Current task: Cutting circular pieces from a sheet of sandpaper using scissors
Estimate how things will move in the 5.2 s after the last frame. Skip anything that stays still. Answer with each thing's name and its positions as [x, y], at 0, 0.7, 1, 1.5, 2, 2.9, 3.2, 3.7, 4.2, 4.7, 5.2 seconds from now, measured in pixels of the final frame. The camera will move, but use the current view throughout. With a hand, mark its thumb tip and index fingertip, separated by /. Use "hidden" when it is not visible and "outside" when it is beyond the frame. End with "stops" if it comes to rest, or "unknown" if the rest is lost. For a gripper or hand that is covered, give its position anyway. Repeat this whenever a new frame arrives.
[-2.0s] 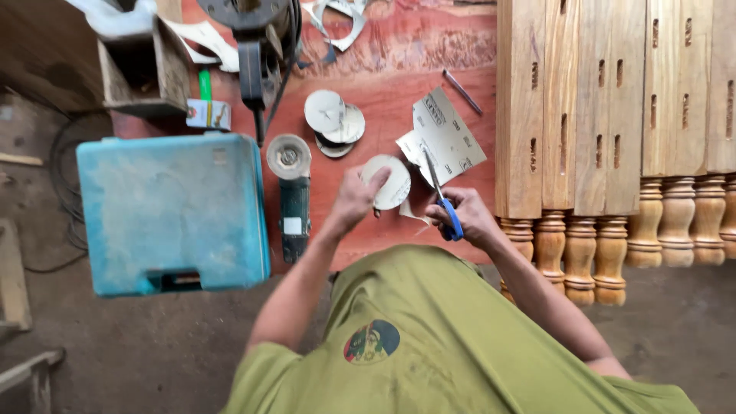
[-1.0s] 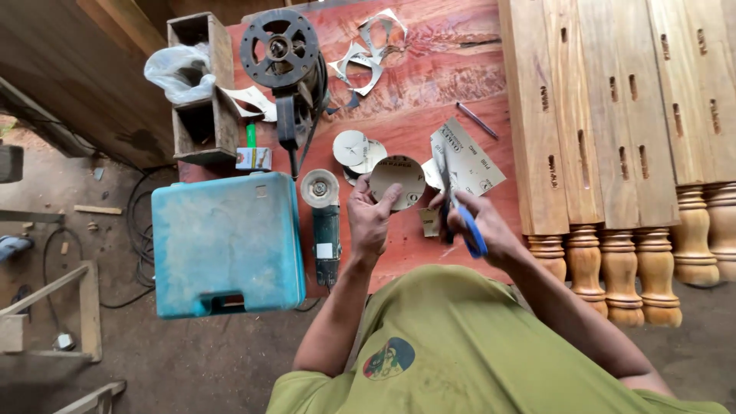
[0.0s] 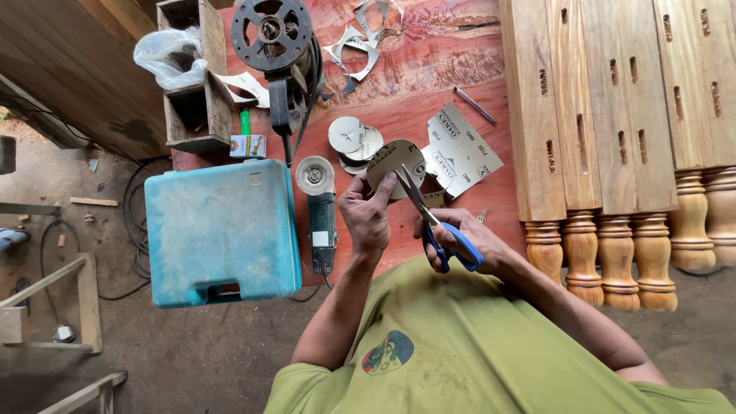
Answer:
blue-handled scissors: [429, 216] [431, 211] [428, 211] [425, 212] [431, 210] [428, 215] [440, 195] [438, 149] [437, 203] [429, 205] [426, 207]
round sandpaper disc: [397, 168] [408, 173] [414, 161] [407, 158] [413, 167] [407, 172] [377, 156] [415, 184] [399, 160] [399, 161] [406, 170]
left hand: [394, 171]/[387, 170] [398, 183]/[400, 182] [397, 177]/[400, 179] [394, 160]/[398, 169] [399, 177]/[403, 179] [396, 168]/[395, 176] [378, 162]/[365, 162] [403, 177]/[407, 186] [402, 167]/[397, 169] [396, 169]/[394, 168] [394, 182]/[398, 183]
right hand: [432, 226]/[421, 239] [450, 211]/[429, 233] [419, 225]/[419, 231] [411, 231]/[413, 232] [421, 229]/[425, 232] [413, 234]/[422, 235] [434, 211]/[425, 199] [423, 181]/[425, 151] [434, 223]/[424, 214] [425, 218]/[420, 223] [420, 224]/[413, 216]

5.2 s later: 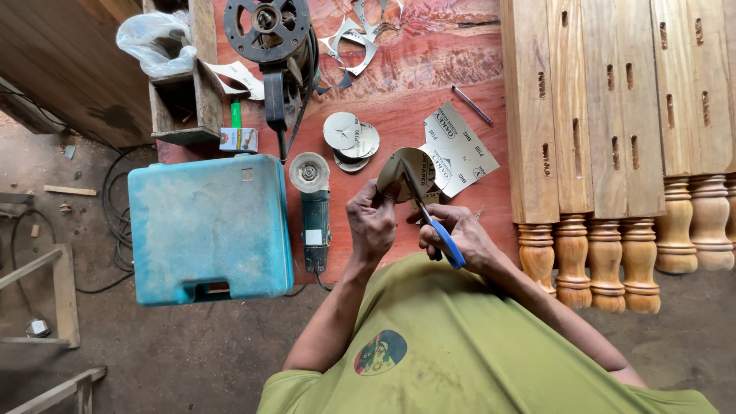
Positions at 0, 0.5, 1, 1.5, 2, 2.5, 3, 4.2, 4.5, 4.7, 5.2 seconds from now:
blue-handled scissors: [424, 212] [426, 216] [424, 217] [426, 215] [473, 180] [453, 160] [458, 174] [435, 220] [433, 222] [430, 218] [441, 221]
left hand: [394, 186]/[398, 187] [402, 180]/[407, 190] [403, 188]/[407, 197] [401, 179]/[403, 183] [390, 167]/[394, 172] [406, 183]/[414, 187] [396, 174]/[400, 181] [398, 178]/[400, 185] [398, 178]/[399, 185] [396, 179]/[397, 184] [403, 181]/[404, 188]
right hand: [419, 229]/[411, 220] [412, 234]/[412, 223] [411, 236]/[412, 228] [422, 236]/[410, 227] [445, 196]/[456, 172] [428, 173]/[431, 165] [442, 187]/[440, 174] [428, 235]/[420, 232] [425, 240]/[418, 228] [423, 238]/[417, 229] [440, 233]/[428, 237]

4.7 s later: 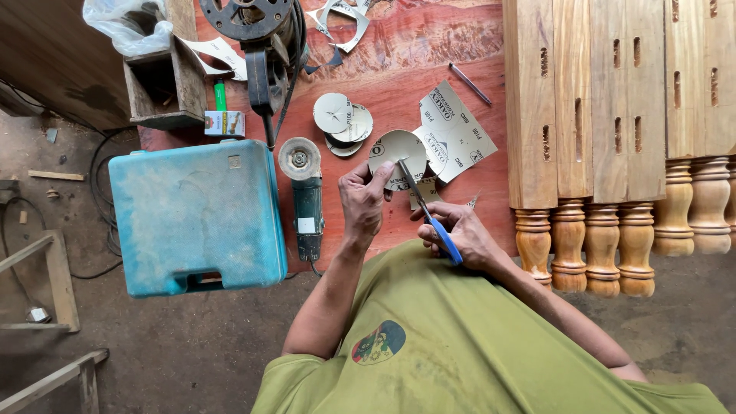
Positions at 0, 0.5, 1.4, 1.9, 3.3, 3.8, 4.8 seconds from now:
blue-handled scissors: [424, 208] [436, 212] [426, 210] [428, 211] [455, 151] [439, 200] [419, 206]
left hand: [389, 167]/[391, 173] [396, 170]/[397, 178] [393, 171]/[396, 179] [394, 176]/[394, 183] [414, 176]/[405, 173] [382, 154]/[387, 165] [377, 161]/[383, 175]
right hand: [418, 229]/[411, 219] [435, 225]/[422, 228] [418, 228]/[412, 220] [418, 228]/[413, 223] [428, 171]/[438, 147] [424, 216]/[423, 203] [412, 229]/[407, 219]

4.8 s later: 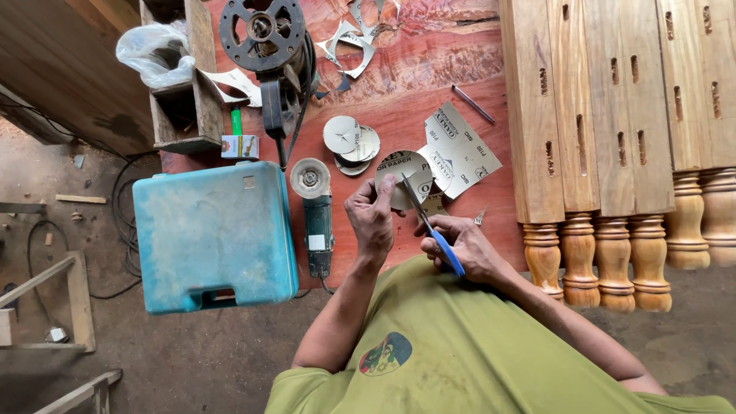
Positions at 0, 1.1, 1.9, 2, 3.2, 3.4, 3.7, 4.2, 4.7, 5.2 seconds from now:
round sandpaper disc: [404, 178] [397, 182] [398, 184] [399, 186] [377, 170] [388, 171] [393, 175] [399, 182] [402, 185] [383, 173]
left hand: [385, 179]/[391, 193] [387, 172]/[386, 179] [389, 178]/[390, 185] [391, 181]/[392, 186] [379, 176]/[363, 167] [382, 177]/[376, 168] [389, 177]/[384, 171] [391, 177]/[393, 184] [392, 181]/[395, 188] [376, 177]/[369, 173]

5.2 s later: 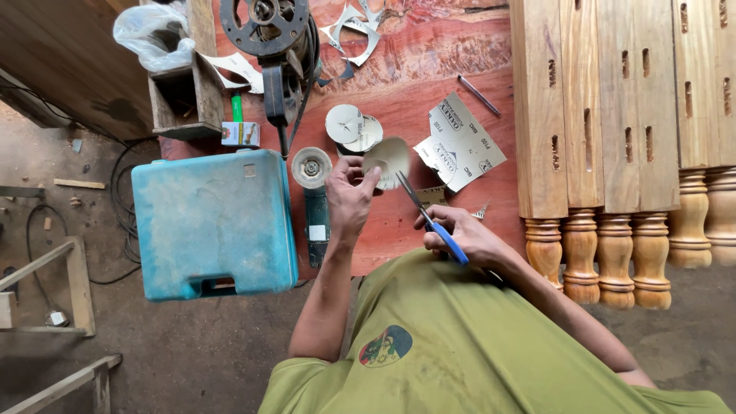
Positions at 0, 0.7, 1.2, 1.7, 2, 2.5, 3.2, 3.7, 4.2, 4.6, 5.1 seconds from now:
blue-handled scissors: [425, 216] [424, 209] [424, 213] [425, 215] [421, 215] [421, 213] [422, 212] [423, 212] [425, 213] [489, 185] [487, 133]
round sandpaper disc: [386, 163] [398, 166] [402, 170] [405, 176] [402, 178] [391, 164] [400, 170] [403, 174] [397, 176] [349, 118] [367, 113]
left hand: [379, 167]/[372, 163] [390, 167]/[388, 162] [395, 166]/[396, 168] [396, 171]/[400, 174] [389, 167]/[387, 166] [387, 167]/[378, 151] [386, 171]/[388, 178] [392, 172]/[394, 179] [386, 178]/[386, 186] [344, 122]/[335, 123] [435, 182]/[432, 181]
right hand: [419, 240]/[417, 229] [418, 219]/[423, 233] [414, 231]/[415, 231] [413, 233]/[416, 233] [413, 239]/[413, 229] [417, 226]/[408, 228] [412, 228]/[412, 228] [410, 229]/[411, 228] [422, 228]/[416, 222] [474, 197]/[473, 182] [481, 150]/[489, 136]

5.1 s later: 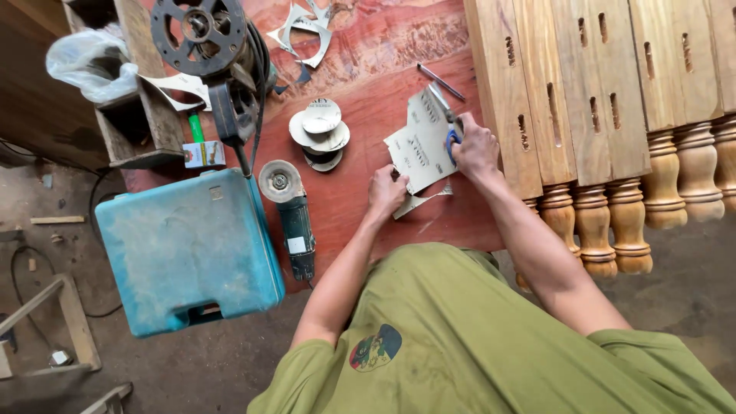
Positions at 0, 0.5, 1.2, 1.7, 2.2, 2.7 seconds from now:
blue-handled scissors: [452, 121] [535, 90] [479, 110] [431, 168] [411, 220] [411, 218]
large sandpaper sheet: [423, 143] [480, 88] [413, 125] [359, 133] [355, 147] [368, 150]
small sandpaper offcut: [408, 205] [329, 69] [332, 40] stops
left hand: [406, 178]/[404, 177] [299, 64]/[315, 78] [364, 154]/[366, 153] [359, 144]/[352, 146] [355, 154]/[344, 156] [362, 164]/[350, 146]
right hand: [449, 139]/[455, 124] [509, 106]/[530, 91] [451, 127]/[462, 115] [409, 177]/[416, 167] [406, 240]/[402, 230] [407, 237]/[405, 234]

